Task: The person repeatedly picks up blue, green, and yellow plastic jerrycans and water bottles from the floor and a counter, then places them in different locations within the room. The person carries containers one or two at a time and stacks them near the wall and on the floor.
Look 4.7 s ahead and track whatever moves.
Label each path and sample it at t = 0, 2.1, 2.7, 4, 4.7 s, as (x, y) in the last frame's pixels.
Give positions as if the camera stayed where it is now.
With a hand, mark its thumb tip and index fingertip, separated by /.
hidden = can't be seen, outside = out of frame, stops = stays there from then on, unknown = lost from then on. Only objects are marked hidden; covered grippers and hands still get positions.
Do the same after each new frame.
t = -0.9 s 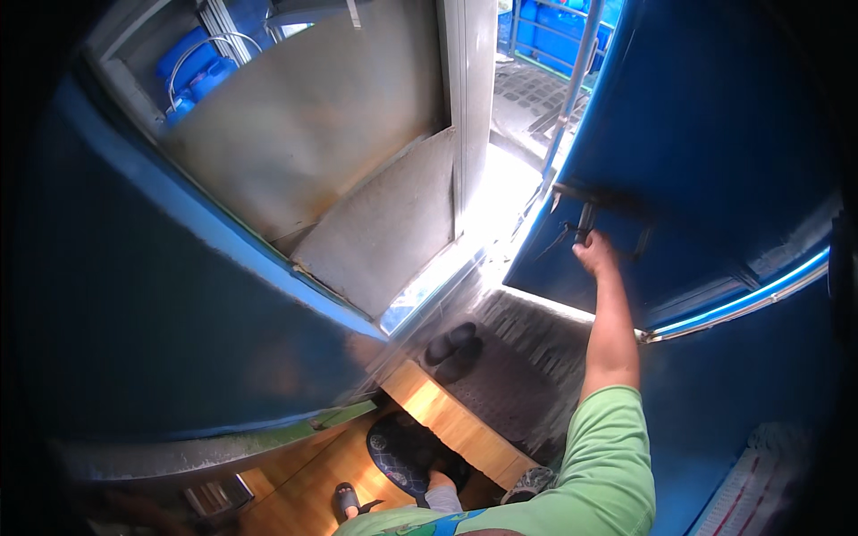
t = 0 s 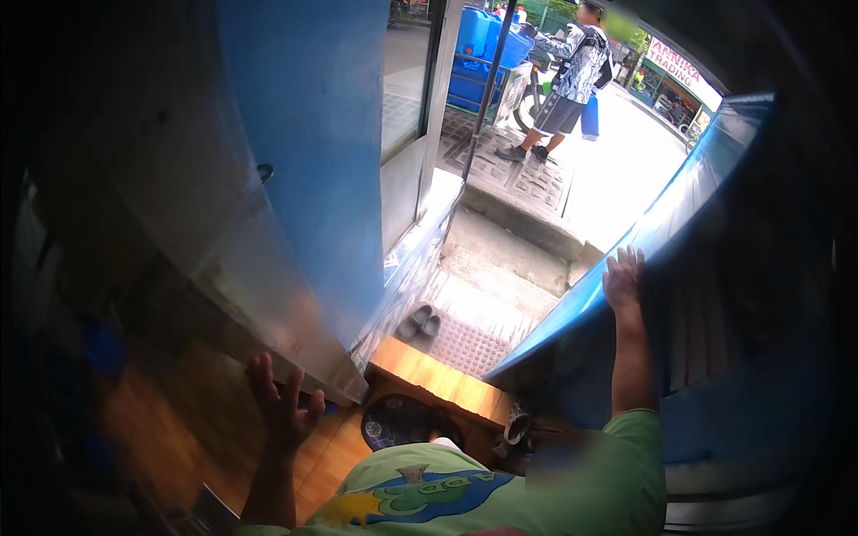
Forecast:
blue door: (643, 244) (644, 283) stops
left hand: (313, 397)/(294, 372) (232, 491)/(232, 479) (235, 472)/(237, 470) unknown
right hand: (609, 274)/(614, 264) (453, 401)/(470, 364) (399, 406)/(399, 396) unknown

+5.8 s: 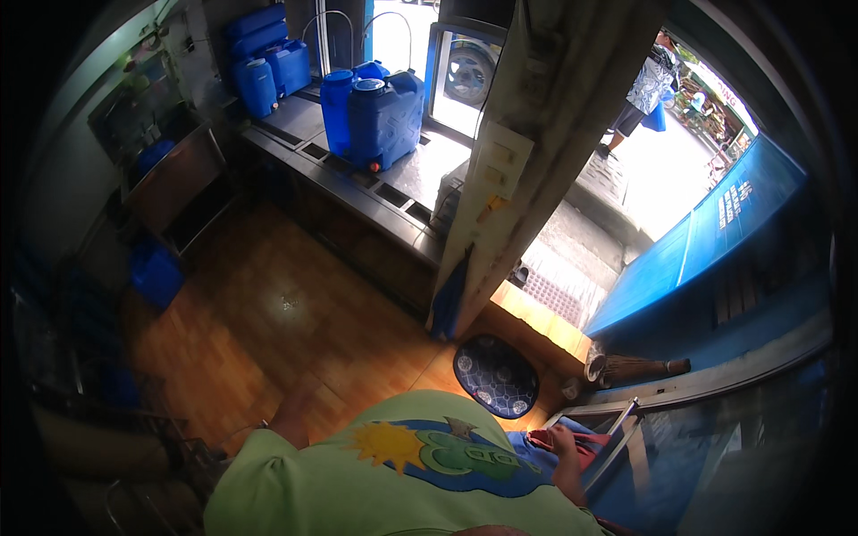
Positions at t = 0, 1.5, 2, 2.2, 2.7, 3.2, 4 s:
round translucent blue water bottle: hidden (651, 260) (651, 260) (651, 260) (651, 260) (651, 260) (488, 288)
left hand: (322, 382)/(320, 380) (346, 397)/(339, 401) (359, 372)/(353, 375) (359, 374)/(352, 377) (334, 388)/(328, 390) (349, 371)/(342, 366) (337, 428)/(327, 425)
right hand: (546, 430)/(545, 434) (495, 452)/(501, 456) (549, 384)/(548, 389) (569, 348)/(572, 345) (582, 324)/(595, 324) (527, 363)/(544, 366) (453, 364)/(470, 352)

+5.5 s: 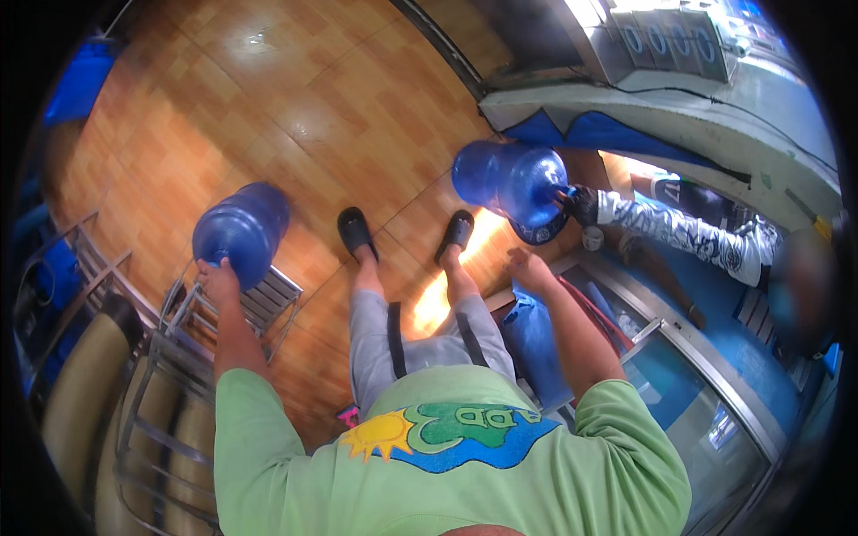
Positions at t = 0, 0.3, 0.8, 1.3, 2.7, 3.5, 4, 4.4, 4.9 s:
round translucent blue water bottle: (241, 234) (246, 228) (238, 233) (198, 208) (223, 202) hidden hidden hidden hidden
round translucent blue water bottle: (509, 181) (509, 181) (468, 166) (343, 151) (312, 178) (554, 271) hidden hidden hidden
blue jerrycan with gray-blue cap: hidden hidden hidden (571, 226) (571, 226) (579, 227) (559, 209) (552, 190) (516, 308)
green jerrycan with blue cap: hidden hidden hidden hidden hidden (578, 273) (540, 316) (503, 393) (408, 471)
left hand: (222, 260)/(197, 261) (218, 261)/(193, 261) (217, 265)/(197, 258) (174, 232)/(157, 237) (272, 190)/(258, 164) (595, 239)/(599, 244) (574, 218)/(571, 215) (580, 203)/(577, 196) (528, 323)/(527, 325)
right hand: (507, 267)/(511, 254) (536, 211)/(543, 190) (518, 180)/(529, 165) (375, 186)/(375, 167) (535, 317)/(537, 317) (578, 278)/(582, 280) (528, 342)/(516, 348) (488, 408)/(488, 407) (395, 485)/(396, 483)

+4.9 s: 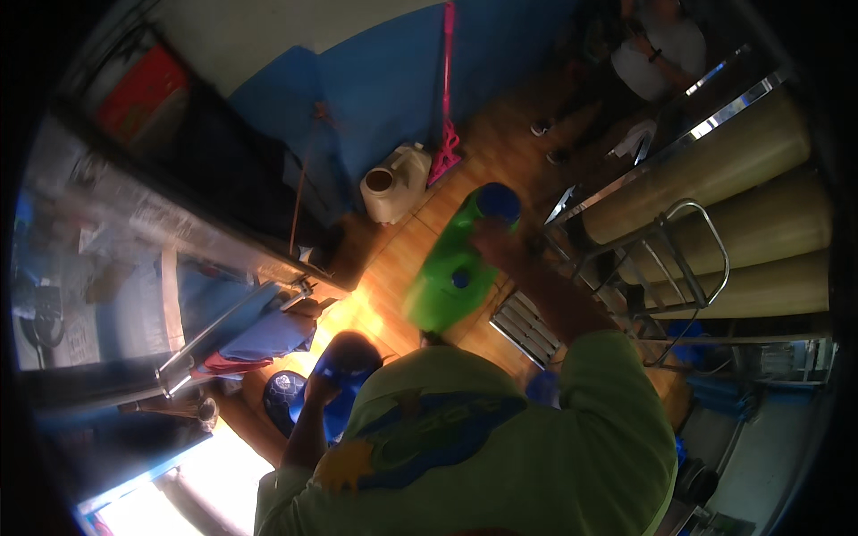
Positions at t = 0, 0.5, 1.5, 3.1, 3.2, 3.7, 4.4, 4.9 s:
blue jerrycan with gray-blue cap: (341, 382) (418, 213) (532, 70) (565, 54) (561, 55) (563, 54) (563, 54) hidden
green jerrycan with blue cap: (460, 261) (528, 181) (585, 86) (590, 63) (584, 65) (579, 68) (579, 68) hidden
left hand: (339, 391)/(329, 376) (412, 213)/(401, 203) (536, 54)/(529, 55) (571, 47)/(565, 47) (570, 48)/(562, 49) (571, 52)/(563, 49) (577, 70)/(568, 74) (577, 102)/(573, 114)
right hand: (479, 247)/(474, 242) (555, 167)/(544, 159) (601, 80)/(595, 75) (594, 58)/(590, 58) (588, 60)/(584, 60) (588, 65)/(584, 62) (594, 69)/(590, 69) (543, 58)/(540, 58)

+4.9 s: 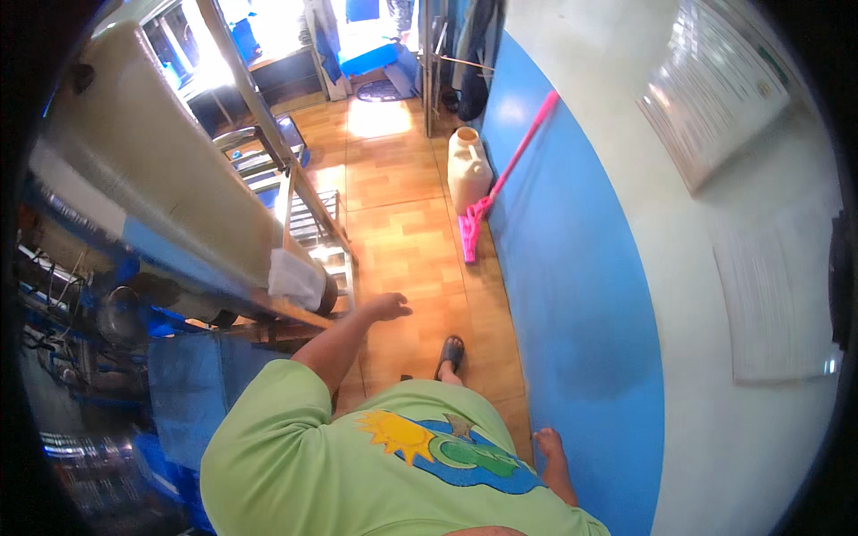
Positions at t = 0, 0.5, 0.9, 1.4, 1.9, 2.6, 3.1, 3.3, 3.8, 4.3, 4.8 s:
blue plastic jerrycan: hidden hidden hidden outside outside outside outside (352, 11) (354, 32) (353, 58) (362, 61)
left hand: (409, 313)/(401, 303) (357, 285)/(353, 294) (346, 175)/(341, 178) (331, 129)/(326, 140) (305, 93)/(303, 99) (317, 69)/(312, 75) (336, 53)/(340, 53) (344, 56)/(348, 58) (337, 71)/(338, 72) (365, 60)/(372, 62) (358, 66)/(358, 70)
right hand: (534, 433)/(537, 435) (486, 212)/(491, 207) (479, 210)/(487, 216) (423, 97)/(428, 100) (401, 82)/(408, 85) (392, 60)/(398, 64) (372, 77)/(377, 82) (344, 75)/(348, 80) (327, 70)/(327, 77) (356, 71)/(351, 71) (359, 72)/(363, 78)

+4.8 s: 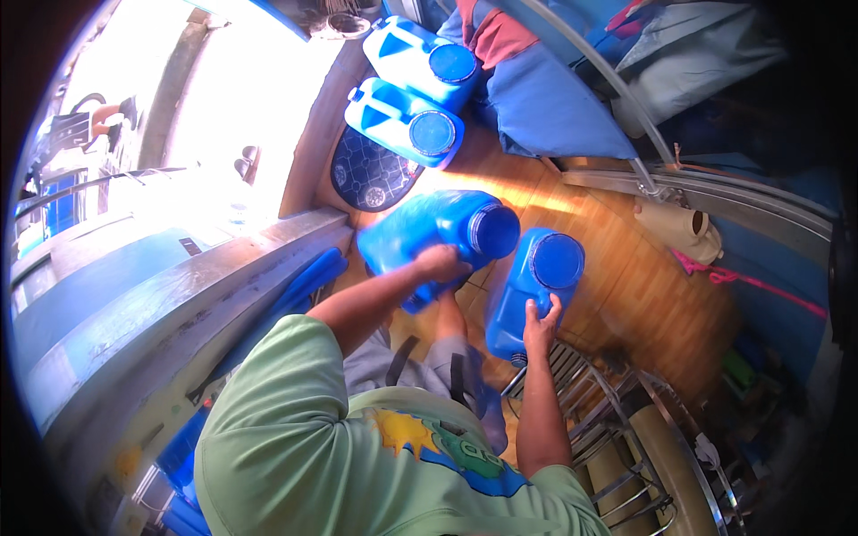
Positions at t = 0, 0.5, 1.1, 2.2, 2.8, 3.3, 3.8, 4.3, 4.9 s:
blue plastic jerrycan: (534, 295) (595, 354) hidden (577, 265) (624, 372) (732, 469) (761, 513) (772, 474) (755, 459)
blue jerrycan with red spigot: (432, 244) (531, 272) (529, 209) (473, 148) (552, 274) (732, 482) (783, 460) (788, 444) (792, 425)
blue plastic jerrycan: (404, 122) (404, 122) (406, 134) (405, 164) (361, 178) (463, 212) (635, 276) (661, 288) (721, 305)
blue plastic jerrycan: (420, 62) (420, 62) (420, 62) (418, 52) (372, 55) (409, 63) (514, 265) (626, 253) (706, 303)
left hand: (469, 270)/(454, 261) (556, 362)/(542, 336) (391, 126)/(400, 119) (412, 62)/(412, 62) (356, 86)/(359, 80) (435, 151)/(425, 139) (610, 262)/(603, 259) (679, 282)/(670, 276) (742, 315)/(734, 309)
right hand: (530, 301)/(548, 295) (523, 334)/(537, 320) (533, 330)/(541, 341) (502, 279)/(526, 277) (551, 363)/(573, 360) (715, 467)/(727, 469) unknown

